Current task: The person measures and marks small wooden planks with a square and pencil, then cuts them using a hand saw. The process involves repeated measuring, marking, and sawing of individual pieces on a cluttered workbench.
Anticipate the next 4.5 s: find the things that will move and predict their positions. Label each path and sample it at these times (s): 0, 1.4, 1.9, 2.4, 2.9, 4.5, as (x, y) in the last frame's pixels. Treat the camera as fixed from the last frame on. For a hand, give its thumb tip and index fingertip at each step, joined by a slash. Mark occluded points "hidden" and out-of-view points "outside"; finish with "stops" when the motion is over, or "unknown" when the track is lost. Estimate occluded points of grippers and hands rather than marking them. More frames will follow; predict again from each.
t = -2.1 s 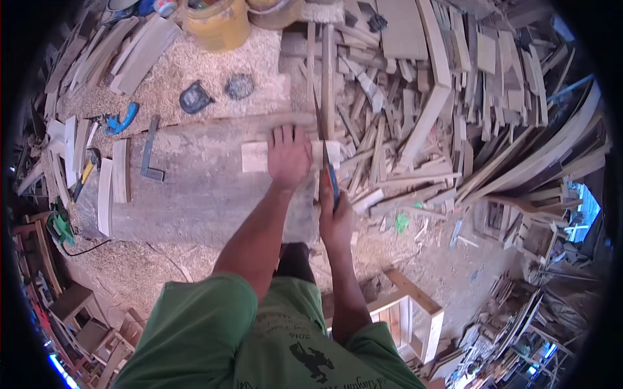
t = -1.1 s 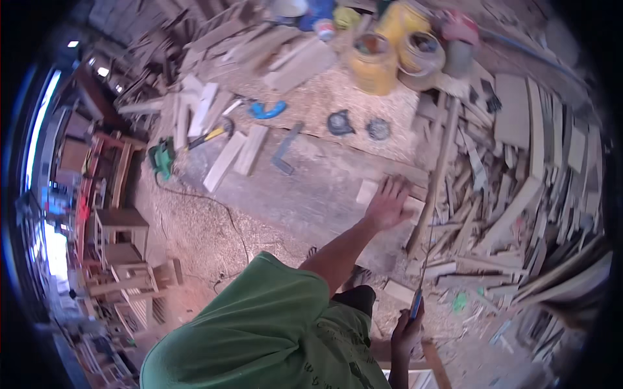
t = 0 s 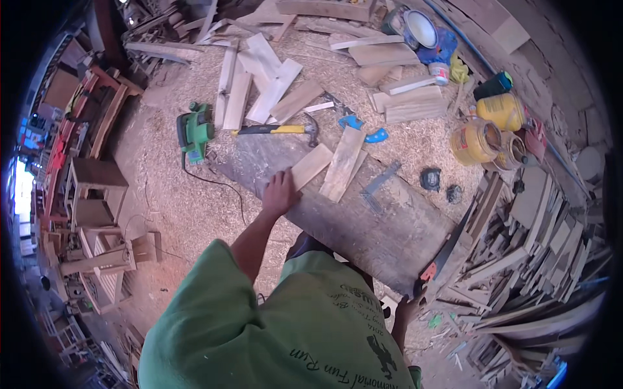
pale wooden plank: (304, 171) (368, 226) (363, 224) (363, 227) (363, 229) (363, 224)
metal try square: (377, 186) (377, 186) (388, 183) (397, 252) (400, 256) (378, 184)
yellow pencil: hidden hidden (451, 342) (412, 306) (403, 268) hidden
left hand: (300, 193)/(288, 170) (367, 217)/(361, 197) (367, 190)/(360, 184) (391, 232)/(402, 224) (397, 238)/(404, 226) (376, 248)/(389, 224)

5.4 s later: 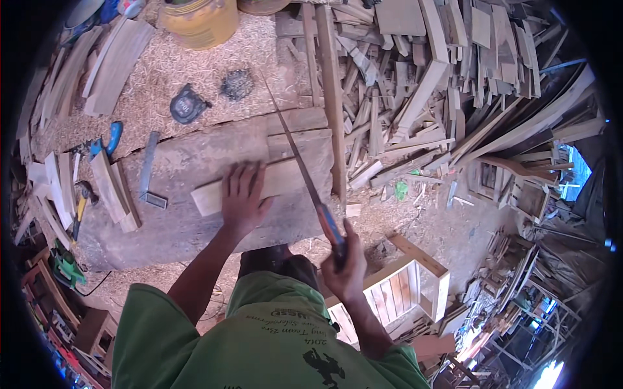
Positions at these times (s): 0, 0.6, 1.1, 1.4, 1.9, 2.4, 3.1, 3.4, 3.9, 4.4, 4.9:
hand saw with orange and black handle: (310, 185) (372, 212) (367, 217) (368, 218) (364, 216) (367, 221) (360, 201) (355, 188) (354, 176) (352, 167) (350, 165)
pale wooden plank: (248, 187) (278, 152) stops
left hand: (272, 199)/(264, 164) (307, 168)/(300, 133) (326, 129)/(310, 119) (325, 131)/(307, 121) (325, 134)/(308, 121) (325, 132)/(309, 122) (325, 130)/(313, 124) (318, 129)/(308, 123) stops
right hand: (329, 255)/(345, 221) (375, 266)/(385, 243) (367, 260)/(376, 240) (377, 269)/(379, 251) (375, 266)/(375, 253) (373, 264)/(372, 252) (366, 247)/(367, 236) (364, 234)/(362, 229) (367, 223)/(363, 218) (362, 214)/(359, 212) (361, 213)/(361, 211)

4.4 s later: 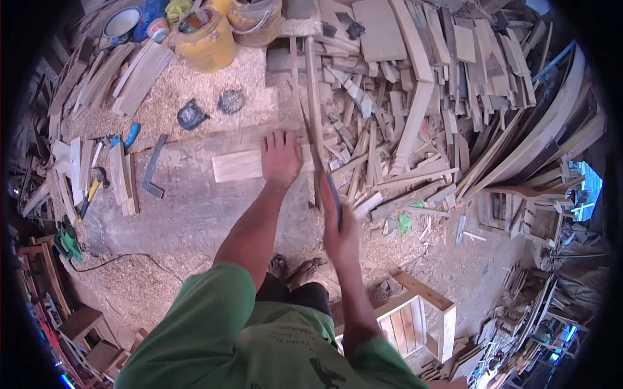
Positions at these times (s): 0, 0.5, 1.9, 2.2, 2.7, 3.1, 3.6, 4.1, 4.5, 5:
hand saw with orange and black handle: (319, 165) (318, 164) (319, 150) (330, 243) (330, 250) (326, 225) (325, 229) (325, 221) (322, 182) (320, 179)
right hand: (332, 214)/(332, 216) (331, 213)/(334, 215) (323, 196)/(328, 196) (334, 284)/(339, 273) (336, 287)/(336, 283) (329, 269)/(333, 261) (326, 274)/(332, 266) (326, 267)/(331, 258) (321, 231)/(326, 223) (320, 224)/(326, 216)

